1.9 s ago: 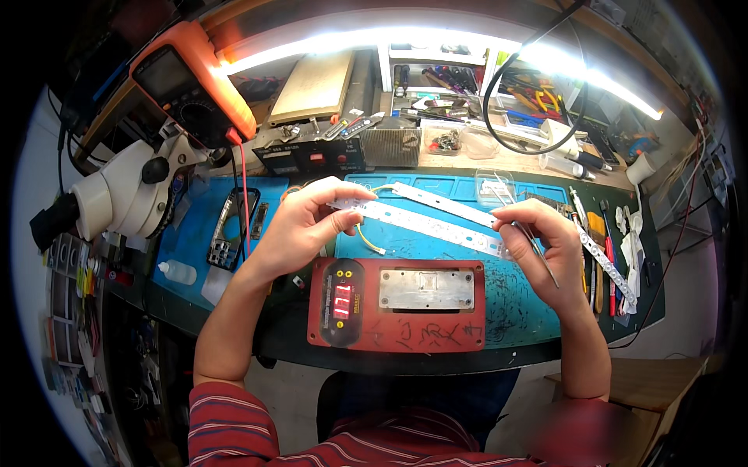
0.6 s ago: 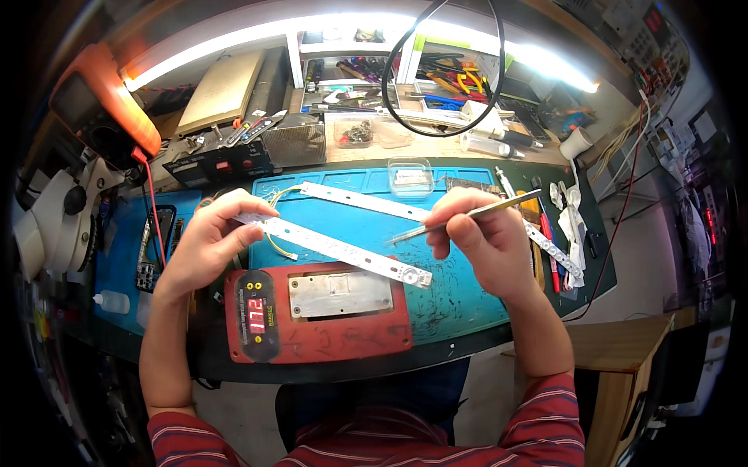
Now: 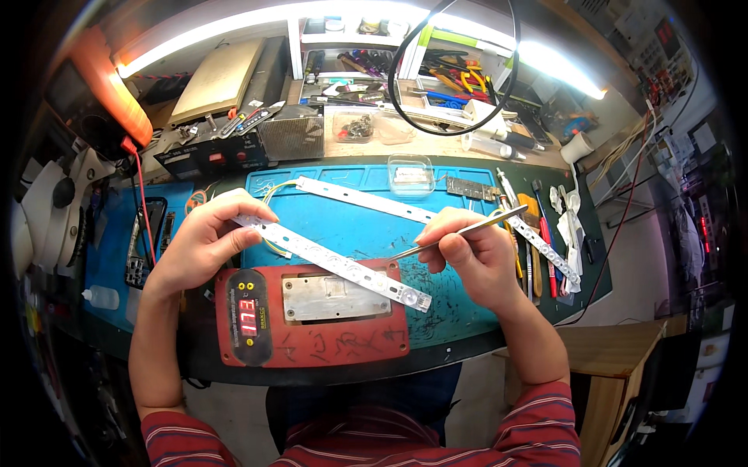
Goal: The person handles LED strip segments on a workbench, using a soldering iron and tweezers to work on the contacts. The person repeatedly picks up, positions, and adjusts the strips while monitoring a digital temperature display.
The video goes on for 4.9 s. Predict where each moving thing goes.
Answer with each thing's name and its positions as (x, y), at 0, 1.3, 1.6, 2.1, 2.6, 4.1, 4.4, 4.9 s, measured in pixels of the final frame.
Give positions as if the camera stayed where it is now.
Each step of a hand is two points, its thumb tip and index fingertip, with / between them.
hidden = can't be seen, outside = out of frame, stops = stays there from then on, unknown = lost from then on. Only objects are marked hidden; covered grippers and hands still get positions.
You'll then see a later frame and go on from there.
white LED strip with round lenses: (334, 263) (338, 257) (338, 255) (336, 248) (337, 248) (344, 241) stops
metal tweezers: (460, 232) (460, 265) (461, 272) (462, 278) (462, 283) (463, 278) stops
left hand: (261, 236)/(269, 222) (261, 229)/(273, 217) (264, 227)/(277, 207) (260, 208)/(268, 178) (253, 196)/(269, 176) (250, 177)/(280, 170) (254, 179)/(284, 173) (258, 180)/(284, 170)
right hand: (442, 238)/(417, 243) (420, 278)/(414, 267) (418, 282)/(416, 273) unknown

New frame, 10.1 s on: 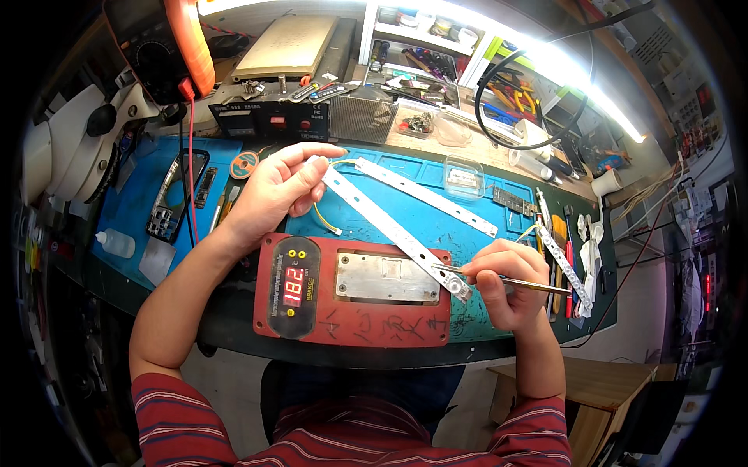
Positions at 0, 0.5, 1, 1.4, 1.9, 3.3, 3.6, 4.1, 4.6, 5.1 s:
white LED strip with round lenses: (396, 232) (396, 232) (398, 231) (397, 227) (400, 229) (390, 234) (393, 207) (392, 232) (392, 236) (399, 209)
metal tweezers: hidden hidden (507, 279) (506, 277) (507, 278) (520, 277) (523, 239) (479, 277) (478, 281) (504, 256)

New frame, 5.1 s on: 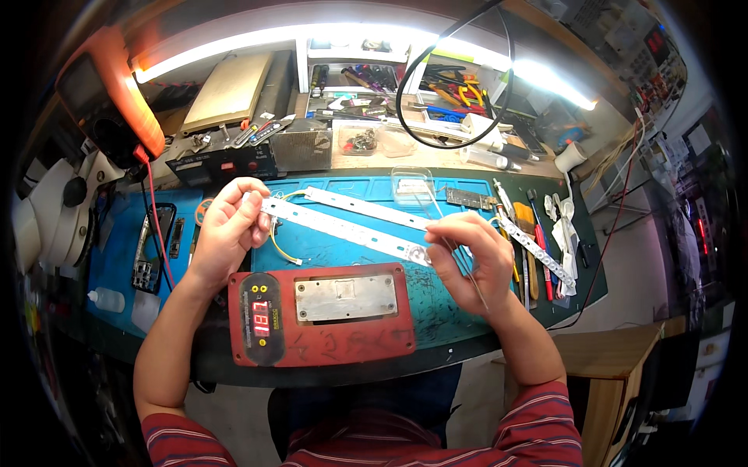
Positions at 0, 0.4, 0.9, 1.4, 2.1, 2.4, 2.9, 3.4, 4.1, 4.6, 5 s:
white LED strip with round lenses: (347, 230) (347, 222) (349, 222) (341, 202) stops
metal tweezers: (458, 257) (466, 243) (470, 236) (497, 218) (469, 235) (468, 231) (471, 225) (472, 231) stops
right hand: (431, 248)/(428, 229) (441, 233)/(440, 214) (444, 226)/(445, 208) (460, 209)/(470, 185) (431, 231)/(442, 202) (437, 222)/(446, 191) (440, 222)/(448, 194) (440, 223)/(448, 201) stops

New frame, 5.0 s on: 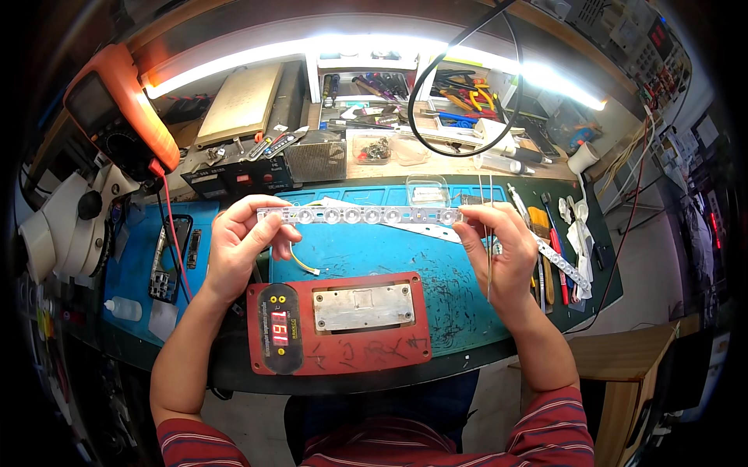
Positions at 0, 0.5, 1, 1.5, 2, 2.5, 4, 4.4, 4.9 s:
left hand: (274, 216)/(286, 205) (271, 215)/(285, 203) (261, 209)/(284, 208) (262, 214)/(278, 199) stops

